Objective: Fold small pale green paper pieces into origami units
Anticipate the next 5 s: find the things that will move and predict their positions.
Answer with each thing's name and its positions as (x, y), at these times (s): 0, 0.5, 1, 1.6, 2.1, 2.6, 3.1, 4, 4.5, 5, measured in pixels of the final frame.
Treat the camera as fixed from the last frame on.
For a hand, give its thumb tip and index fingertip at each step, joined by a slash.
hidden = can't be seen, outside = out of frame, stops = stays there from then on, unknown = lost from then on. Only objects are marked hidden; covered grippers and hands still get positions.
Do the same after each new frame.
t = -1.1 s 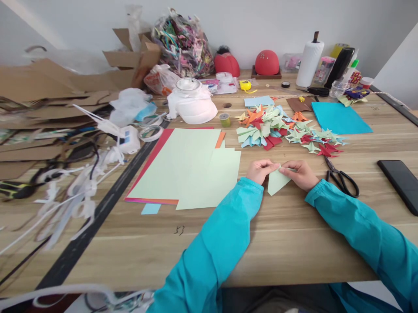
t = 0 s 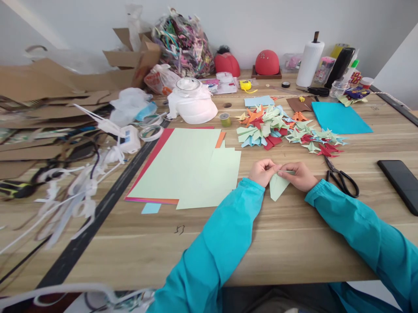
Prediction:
small folded pale green paper: (278, 185) (279, 182) (280, 180) (282, 184) (281, 181) (280, 179) (284, 176) (288, 173) stops
left hand: (284, 165)/(276, 172) (284, 166)/(277, 173) (283, 163)/(277, 173) (286, 170)/(280, 174) (283, 165)/(280, 170) (279, 163)/(273, 169) (280, 162)/(274, 169) (281, 165)/(275, 171) (283, 166)/(278, 162) (283, 166)/(282, 166)
right hand: (278, 173)/(276, 176) (280, 171)/(284, 177) (281, 172)/(282, 174) (281, 173)/(283, 175) (283, 171)/(282, 172) (282, 171)/(283, 173) (284, 165)/(289, 169) (284, 165)/(283, 166) stops

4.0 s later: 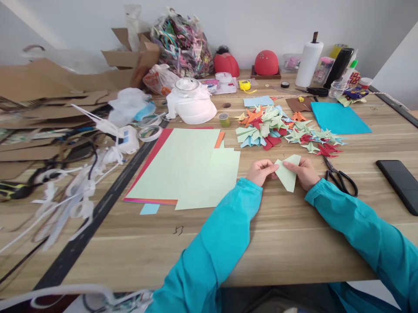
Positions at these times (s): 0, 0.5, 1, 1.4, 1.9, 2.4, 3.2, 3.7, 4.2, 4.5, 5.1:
small folded pale green paper: (287, 173) (290, 173) (289, 170) (284, 161) (283, 158) (284, 155) (285, 157) (285, 157) (281, 155) stops
left hand: (280, 165)/(274, 171) (282, 166)/(278, 162) (282, 166)/(281, 166) (277, 161)/(270, 160) (278, 162)/(272, 157) (278, 161)/(272, 161) (280, 163)/(273, 164) (280, 162)/(276, 167) (279, 162)/(279, 173) (278, 161)/(279, 170) (283, 169)/(281, 174)
right hand: (283, 165)/(282, 166) (283, 165)/(285, 165) (284, 163)/(282, 165) (280, 168)/(279, 162) (282, 164)/(285, 155) (283, 164)/(285, 152) (281, 167)/(284, 151) (281, 167)/(285, 151) (281, 166)/(290, 146) (285, 160)/(288, 150) (287, 161)/(288, 154)

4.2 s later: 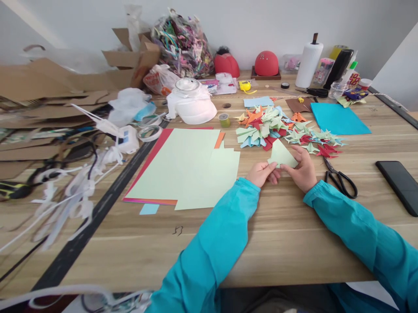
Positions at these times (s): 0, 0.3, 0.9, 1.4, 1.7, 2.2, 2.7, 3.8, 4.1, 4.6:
left hand: (279, 163)/(279, 174) (278, 161)/(279, 170) (282, 170)/(281, 175) (284, 169)/(281, 172) (285, 168)/(280, 173) (283, 165)/(282, 174) (284, 166)/(279, 175) (284, 164)/(280, 173) (282, 165)/(280, 170) (284, 168)/(279, 172)
right hand: (281, 166)/(290, 147) (285, 160)/(288, 151) (286, 161)/(287, 155) (286, 161)/(288, 155) (285, 161)/(287, 159) (283, 164)/(281, 161) (284, 163)/(284, 165) (282, 164)/(282, 167) (282, 164)/(285, 170) (281, 166)/(283, 171)

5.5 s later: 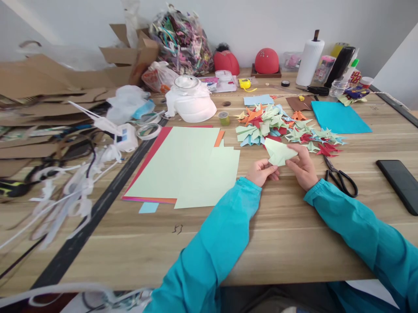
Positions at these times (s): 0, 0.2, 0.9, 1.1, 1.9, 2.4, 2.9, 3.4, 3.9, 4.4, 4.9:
small folded pale green paper: (279, 152) (279, 150) (280, 151) (279, 152) (273, 158) (272, 156) (273, 157) (275, 157) (277, 160) (280, 162) (281, 161)
left hand: (282, 166)/(277, 169) (280, 163)/(276, 168) (279, 162)/(276, 168) (280, 162)/(277, 168) (285, 172)/(283, 165) (286, 170)/(282, 165) (286, 169)/(282, 170) (287, 170)/(282, 172) (288, 173)/(285, 175) (290, 175)/(285, 178) (289, 174)/(285, 180)
right hand: (286, 162)/(286, 148) (284, 164)/(281, 159) (282, 164)/(279, 161) (280, 167)/(278, 163) (286, 159)/(284, 154) (278, 169)/(280, 165) (281, 163)/(281, 167) (278, 168)/(280, 167) (280, 168)/(280, 165) (285, 161)/(282, 168) (283, 162)/(282, 170)

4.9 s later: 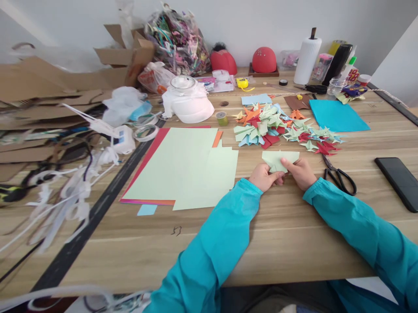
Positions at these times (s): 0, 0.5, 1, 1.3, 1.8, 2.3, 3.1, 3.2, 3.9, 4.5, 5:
left hand: (288, 173)/(284, 179) (289, 174)/(283, 180) (287, 170)/(281, 174) (287, 171)/(280, 174) (287, 171)/(280, 175) (282, 164)/(273, 172) (283, 165)/(276, 172) (282, 165)/(276, 172) (280, 163)/(274, 170) (275, 157)/(272, 168) (271, 155)/(270, 166)
right hand: (281, 161)/(281, 169) (278, 168)/(281, 181) (281, 159)/(288, 178) (277, 169)/(283, 181) (281, 160)/(288, 179) (279, 165)/(286, 180) (274, 175)/(278, 179) (274, 175)/(279, 179) (276, 169)/(280, 176) (275, 170)/(278, 175) (274, 172)/(277, 177)

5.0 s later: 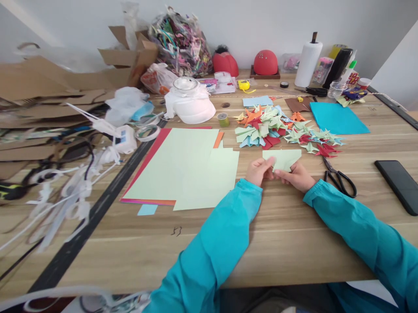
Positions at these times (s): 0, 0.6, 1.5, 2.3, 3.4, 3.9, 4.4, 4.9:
left hand: (272, 157)/(271, 168) (288, 171)/(282, 173) (287, 172)/(280, 180) (286, 171)/(281, 178) (287, 173)/(281, 179) (288, 172)/(281, 180) (279, 162)/(274, 172) (276, 159)/(272, 173)
right hand: (275, 174)/(277, 178) (281, 164)/(282, 169) (289, 155)/(290, 174) (295, 152)/(289, 171) (280, 163)/(286, 180) (280, 164)/(290, 180) (282, 161)/(284, 180) (275, 174)/(275, 179)

